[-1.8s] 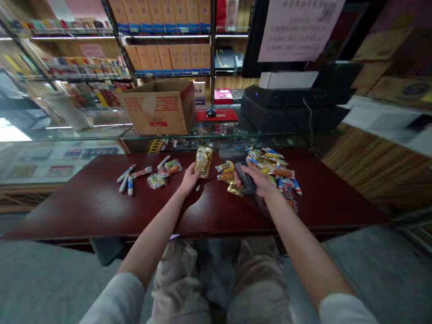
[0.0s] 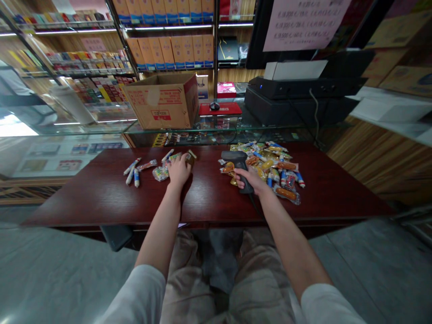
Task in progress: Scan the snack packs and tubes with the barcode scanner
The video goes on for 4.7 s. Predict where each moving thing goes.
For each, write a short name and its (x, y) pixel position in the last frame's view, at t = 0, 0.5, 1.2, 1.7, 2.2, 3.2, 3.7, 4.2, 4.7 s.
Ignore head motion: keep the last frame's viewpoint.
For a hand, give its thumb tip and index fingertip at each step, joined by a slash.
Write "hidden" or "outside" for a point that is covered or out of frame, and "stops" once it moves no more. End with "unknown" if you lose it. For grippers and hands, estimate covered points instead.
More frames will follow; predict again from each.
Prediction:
black barcode scanner: (240, 167) (254, 162) (259, 161) (241, 168) (242, 169) (262, 163) (264, 162) (262, 163) (246, 162)
gold foil snack pack: (187, 157) (177, 159) (184, 166) stops
small green snack pack: hidden hidden (224, 159) (204, 151) (208, 153) (175, 156) hidden hidden hidden
small yellow snack pack: hidden hidden hidden hidden hidden (229, 164) (228, 164) (218, 156) (211, 154)
left hand: (188, 164)/(189, 154) (183, 165)/(186, 161) (223, 166)/(221, 159) (207, 159)/(203, 151) (210, 162)/(207, 151) (183, 161)/(174, 158) (226, 165)/(222, 157) (217, 155)/(218, 157) (215, 158)/(216, 156)
right hand: (233, 170)/(237, 170) (247, 161)/(250, 163) (254, 161)/(254, 164) (237, 172)/(241, 173) (237, 175)/(238, 174) (256, 164)/(256, 166) (260, 163)/(260, 166) (257, 163)/(257, 166) (239, 167)/(239, 167)

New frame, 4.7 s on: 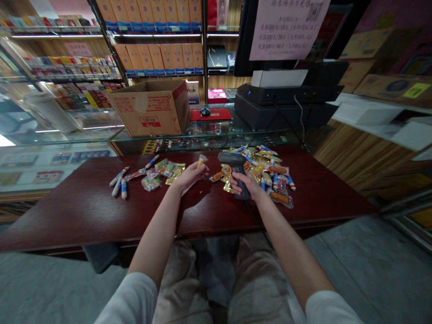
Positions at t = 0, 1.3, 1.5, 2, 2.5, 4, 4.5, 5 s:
black barcode scanner: (238, 168) (245, 169) (245, 169) (237, 168) (234, 171) (258, 165) (235, 165) (268, 161)
small yellow snack pack: (201, 162) (160, 171) stops
orange snack in clear wrapper: (217, 176) (217, 176) (219, 176) (191, 156) (196, 159) (165, 166) (165, 166) hidden
gold foil snack pack: hidden hidden hidden hidden hidden (208, 164) (206, 162) (178, 162)
left hand: (206, 165)/(208, 163) (202, 168)/(199, 160) (219, 179)/(216, 174) (192, 157)/(194, 156) (197, 159)/(200, 158) (209, 168)/(205, 164) (204, 168)/(203, 162) (184, 165)/(184, 155)
right hand: (231, 174)/(230, 174) (238, 171)/(239, 171) (238, 170)/(239, 170) (231, 171)/(232, 171) (229, 177)/(229, 177) (249, 163)/(252, 164) (230, 170)/(230, 170) (260, 156)/(263, 159)

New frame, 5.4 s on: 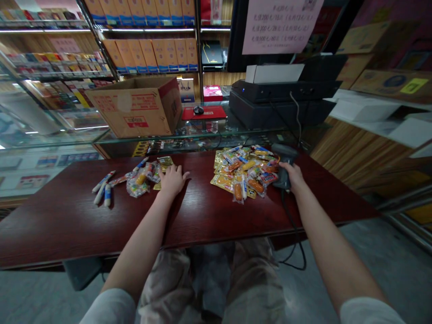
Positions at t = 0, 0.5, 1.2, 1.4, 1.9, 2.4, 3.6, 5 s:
black barcode scanner: (284, 164) (268, 168) (265, 167) (259, 163) (229, 169) (227, 173) (251, 166) (236, 170)
gold foil snack pack: hidden (220, 177) (208, 174) (194, 168) (186, 163) (183, 164) (167, 163) (167, 163)
gold foil snack pack: hidden hidden (217, 182) (217, 182) (217, 182) (217, 182) (218, 181) (195, 159)
left hand: (188, 172)/(183, 168) (220, 186)/(215, 179) (197, 178)/(194, 179) (186, 168)/(188, 168) (181, 165)/(180, 165) (177, 166)/(179, 165) (217, 183)/(218, 173) (195, 167)/(192, 159)
right hand: (277, 163)/(277, 162) (261, 166)/(260, 165) (259, 165)/(258, 162) (251, 163)/(252, 161) (221, 173)/(222, 172) (221, 177)/(220, 173) (243, 161)/(242, 163) (229, 171)/(225, 171)

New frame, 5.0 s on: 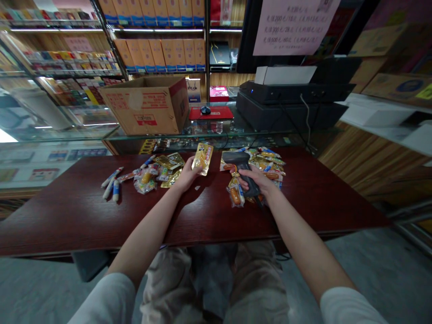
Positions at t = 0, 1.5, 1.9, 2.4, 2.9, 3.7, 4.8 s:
black barcode scanner: (244, 171) (241, 171) (245, 169) (261, 165) (265, 163) (249, 168) (242, 173)
gold foil snack pack: (203, 158) (194, 153) (190, 154) (162, 161) (166, 166) stops
red-orange snack pack: (232, 167) (232, 167) (232, 167) (232, 167) (232, 167) (206, 159) (207, 158)
left hand: (203, 167)/(200, 158) (180, 152)/(191, 160) (185, 153)/(188, 158) (169, 164)/(164, 161) (230, 171)/(227, 169) (200, 158)/(206, 153) (206, 160)/(207, 152)
right hand: (238, 171)/(233, 171) (234, 176)/(231, 175) (241, 170)/(239, 169) (254, 159)/(252, 160) (259, 158)/(256, 158) (243, 169)/(240, 169) (236, 177)/(232, 176)

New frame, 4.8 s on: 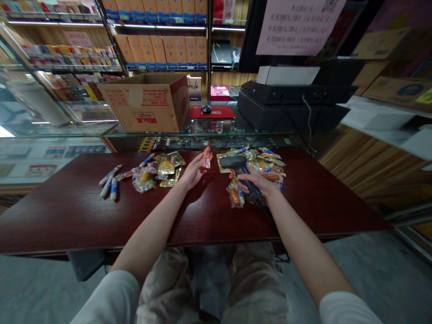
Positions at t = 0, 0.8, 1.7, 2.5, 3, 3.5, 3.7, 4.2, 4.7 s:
black barcode scanner: (242, 174) (263, 169) (256, 170) (249, 173) (253, 170) (269, 169) (269, 172) (253, 170) (246, 170)
red-orange snack pack: (207, 157) (184, 159) stops
gold foil snack pack: (223, 162) (223, 162) (207, 158) (203, 159) (163, 148) (166, 165) stops
white and blue snack tube: hidden (232, 164) (232, 164) (232, 164) (232, 164) (232, 164) (233, 164) (219, 158) (212, 159)
left hand: (206, 159)/(208, 151) (203, 163)/(203, 161) (210, 163)/(206, 159) (201, 157)/(204, 156) (170, 158)/(164, 146) (210, 161)/(212, 156) (223, 165)/(224, 162) (208, 163)/(208, 161) (206, 163)/(203, 161)
right hand: (237, 177)/(232, 176) (256, 161)/(254, 163) (248, 168)/(245, 167) (242, 173)/(239, 173) (247, 169)/(246, 169) (261, 162)/(260, 162) (261, 162)/(260, 164) (245, 169)/(244, 168) (241, 171)/(239, 171)

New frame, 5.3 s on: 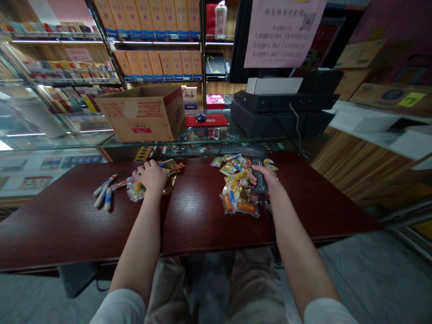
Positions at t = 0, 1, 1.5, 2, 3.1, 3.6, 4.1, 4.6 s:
black barcode scanner: (258, 175) (262, 171) (251, 173) (230, 178) (276, 161) (264, 173) (245, 177) (234, 175)
small green snack pack: (217, 162) (219, 160) (193, 165) (188, 166) (171, 158) hidden hidden hidden
white and blue snack tube: (232, 199) (232, 199) (232, 199) (232, 199) (232, 199) (221, 193) (209, 187) (199, 182)
left hand: (161, 167)/(156, 164) (222, 164)/(218, 164) (197, 166)/(196, 164) (193, 165)/(192, 163) (177, 163)/(173, 155) (237, 198)/(241, 182) (209, 186)/(203, 174) (199, 174)/(192, 177)
right hand: (251, 166)/(250, 166) (257, 162)/(250, 164) (245, 167)/(240, 167) (225, 181)/(223, 180) (270, 155)/(268, 158) (256, 164)/(255, 166) (236, 168)/(235, 168) (225, 167)/(223, 168)

